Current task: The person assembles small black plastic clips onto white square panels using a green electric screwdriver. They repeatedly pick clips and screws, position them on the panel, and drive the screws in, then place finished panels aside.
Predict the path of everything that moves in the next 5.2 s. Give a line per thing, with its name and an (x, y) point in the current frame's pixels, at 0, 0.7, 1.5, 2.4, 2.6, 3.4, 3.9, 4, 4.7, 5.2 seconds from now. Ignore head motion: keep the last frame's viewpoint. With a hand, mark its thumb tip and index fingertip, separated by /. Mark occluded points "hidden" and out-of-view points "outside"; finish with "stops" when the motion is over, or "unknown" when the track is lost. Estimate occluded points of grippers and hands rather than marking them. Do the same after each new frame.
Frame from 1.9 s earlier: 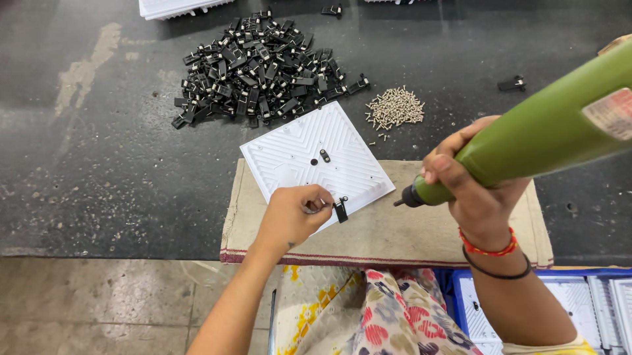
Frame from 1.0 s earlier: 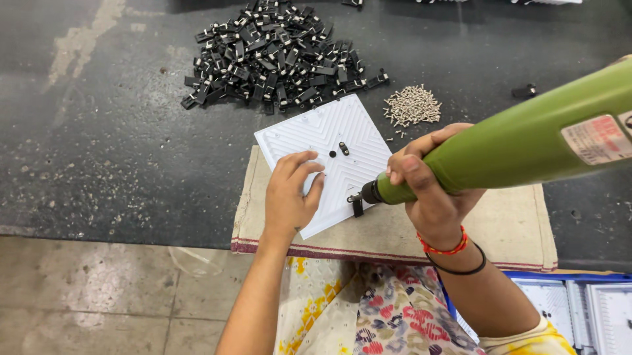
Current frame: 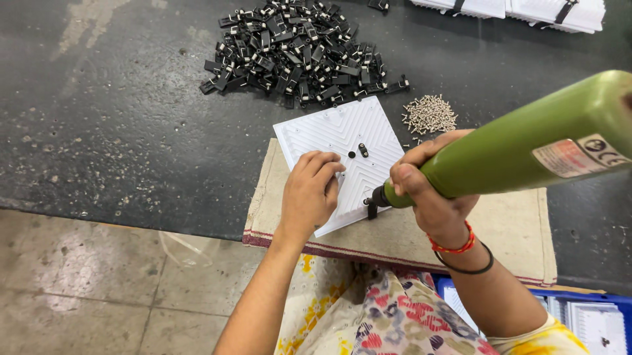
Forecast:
green electric screwdriver: (518, 148) outside outside stops
white square panel: (344, 161) (346, 164) (371, 206) (346, 264) (348, 222) (373, 176) (366, 174) stops
black spring clip: (371, 209) (371, 209) (371, 250) (302, 251) (293, 184) (342, 125) stops
black spring clip: hidden hidden hidden hidden hidden hidden hidden hidden (268, 95) (384, 216)
left hand: (332, 177)/(339, 167) (375, 226)/(365, 199) (351, 274)/(372, 227) (315, 228)/(332, 221) (251, 159)/(243, 141) (351, 195)/(332, 166) (321, 167)/(315, 148) (299, 137)/(296, 122) (274, 96)/(268, 87) (379, 226)/(373, 216)
right hand: (404, 166)/(435, 150) (522, 130)/(547, 112) (383, 280)/(401, 232) (400, 231)/(373, 210) (405, 211)/(389, 199) (442, 229)/(429, 220) (420, 198)/(420, 188) (418, 198)/(420, 188) (404, 215)/(414, 191) (399, 228)/(396, 213)

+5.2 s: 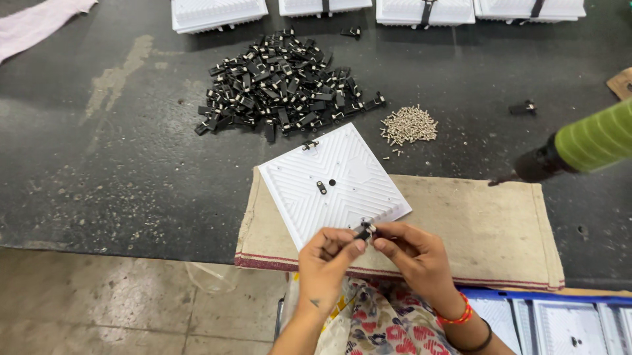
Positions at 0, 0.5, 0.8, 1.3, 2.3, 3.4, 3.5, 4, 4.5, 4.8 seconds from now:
black spring clip: (364, 233) (371, 247) (370, 246) (368, 249) (372, 260) (364, 238) (364, 239) (364, 233) stops
left hand: (358, 243)/(351, 234) (364, 253)/(362, 241) (361, 253)/(360, 243) (359, 253)/(357, 250) (367, 266)/(360, 265) (360, 225)/(358, 214) (361, 226)/(357, 215) (360, 228)/(356, 221) (362, 228)/(352, 227) (361, 229)/(352, 229)
right hand: (382, 243)/(378, 228) (384, 254)/(382, 243) (384, 253)/(382, 243) (384, 252)/(381, 247) (374, 272)/(378, 272) (381, 240)/(379, 225) (379, 240)/(376, 225) (377, 246)/(376, 237) (391, 161)/(392, 157) (395, 162)/(390, 158)

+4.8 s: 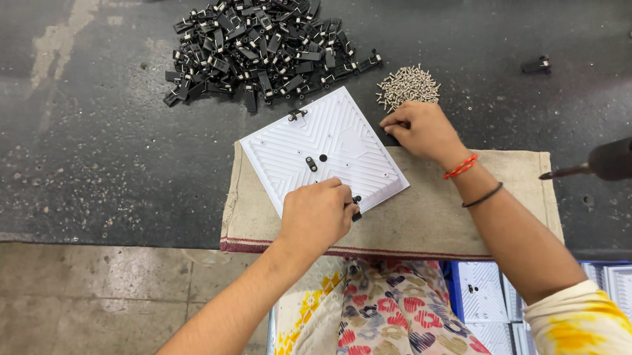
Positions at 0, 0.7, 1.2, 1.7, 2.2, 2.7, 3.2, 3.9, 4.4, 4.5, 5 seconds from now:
green electric screwdriver: (609, 161) (609, 161) (609, 161) (609, 161) (609, 161) (609, 161) (609, 161) (522, 152) (514, 154) (516, 152) (513, 137)
right hand: (390, 129)/(384, 123) (390, 134)/(389, 128) (387, 135)/(384, 130) (382, 132)/(379, 128) (381, 149)/(383, 143) (368, 210)/(363, 196) (406, 186)/(408, 166) (429, 159)/(444, 151) (408, 161)/(427, 154) (403, 162)/(424, 154) (386, 168)/(407, 154)

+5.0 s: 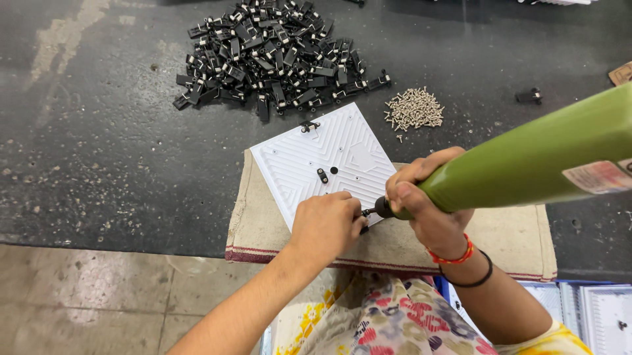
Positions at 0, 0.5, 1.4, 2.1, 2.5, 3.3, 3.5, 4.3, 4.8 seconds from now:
green electric screwdriver: (518, 163) (588, 138) (617, 150) (601, 156) (588, 158) (524, 155) (522, 150) (509, 147) (507, 155)
left hand: (363, 221)/(353, 220) (354, 187)/(355, 185) (395, 136)/(400, 130) (357, 221)/(364, 206) (355, 228)/(361, 221) (341, 219)/(340, 205) (352, 232)/(344, 211) (351, 233)/(343, 212) (353, 228)/(341, 208)
right hand: (405, 184)/(427, 172) (516, 152)/(532, 149) (556, 170)/(570, 167) (508, 188)/(527, 176) (488, 192)/(508, 180) (427, 184)/(443, 177) (424, 180)/(438, 173) (395, 184)/(417, 177) (392, 190)/(411, 183)

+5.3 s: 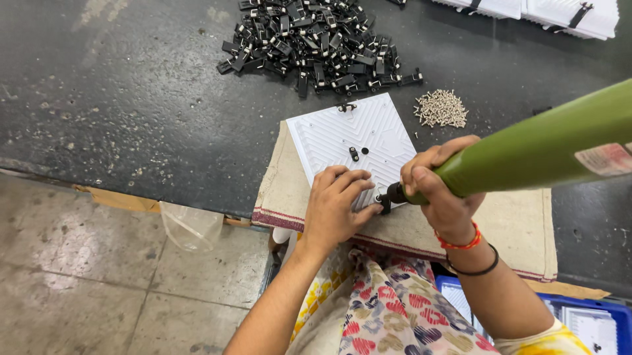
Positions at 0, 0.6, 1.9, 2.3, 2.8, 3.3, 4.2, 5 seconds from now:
green electric screwdriver: (528, 153) (591, 144) outside (596, 156) (610, 170) (576, 129) (534, 148) (554, 168)
black spring clip: (347, 107) (346, 110) (366, 113) (363, 111) (370, 114) (362, 108) stops
black spring clip: (384, 204) (382, 204) (361, 212) (356, 209) (352, 210) (352, 208) (365, 206) (363, 205)
left hand: (377, 209)/(370, 185) (325, 130)/(314, 114) (373, 215)/(357, 207) (369, 220)/(347, 218) (366, 217)/(350, 217) (368, 218)/(359, 223) (366, 211)/(369, 218) (366, 210)/(368, 219)
right hand: (420, 168)/(443, 157) (561, 149)/(558, 134) outside outside/(602, 134) outside/(567, 170) (510, 162)/(513, 138) (465, 161)/(479, 143) outside/(567, 139)

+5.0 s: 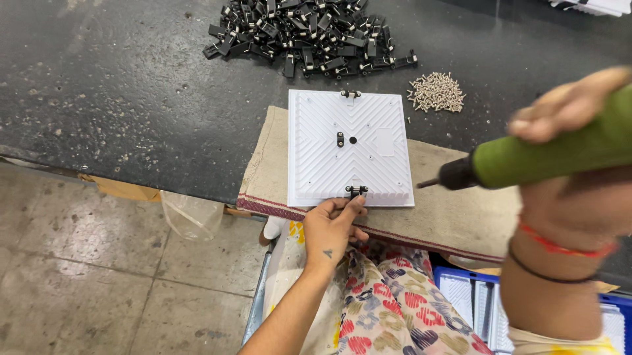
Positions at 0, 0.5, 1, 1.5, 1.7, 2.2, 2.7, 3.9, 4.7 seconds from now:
green electric screwdriver: (553, 150) (555, 163) (538, 135) (533, 133) (526, 127) (513, 107) outside outside hidden
white square panel: (350, 148) (350, 148) (352, 146) (351, 145) (349, 144) (349, 146) (354, 158) (319, 142) outside
black spring clip: (351, 94) (351, 94) (351, 94) (351, 94) (351, 94) (351, 94) (359, 105) hidden hidden
left hand: (357, 199)/(359, 209) (356, 198)/(358, 209) (358, 197)/(362, 208) (357, 199)/(361, 207) (358, 201)/(360, 207) (358, 203)/(360, 206) (359, 206)/(355, 199) (286, 196)/(269, 168) outside
right hand: outside/(565, 116) outside/(571, 126) outside/(508, 132) (631, 195)/(485, 131) (620, 192)/(472, 137) (607, 164)/(462, 128) outside (401, 215)/(384, 188) (432, 204)/(435, 198)

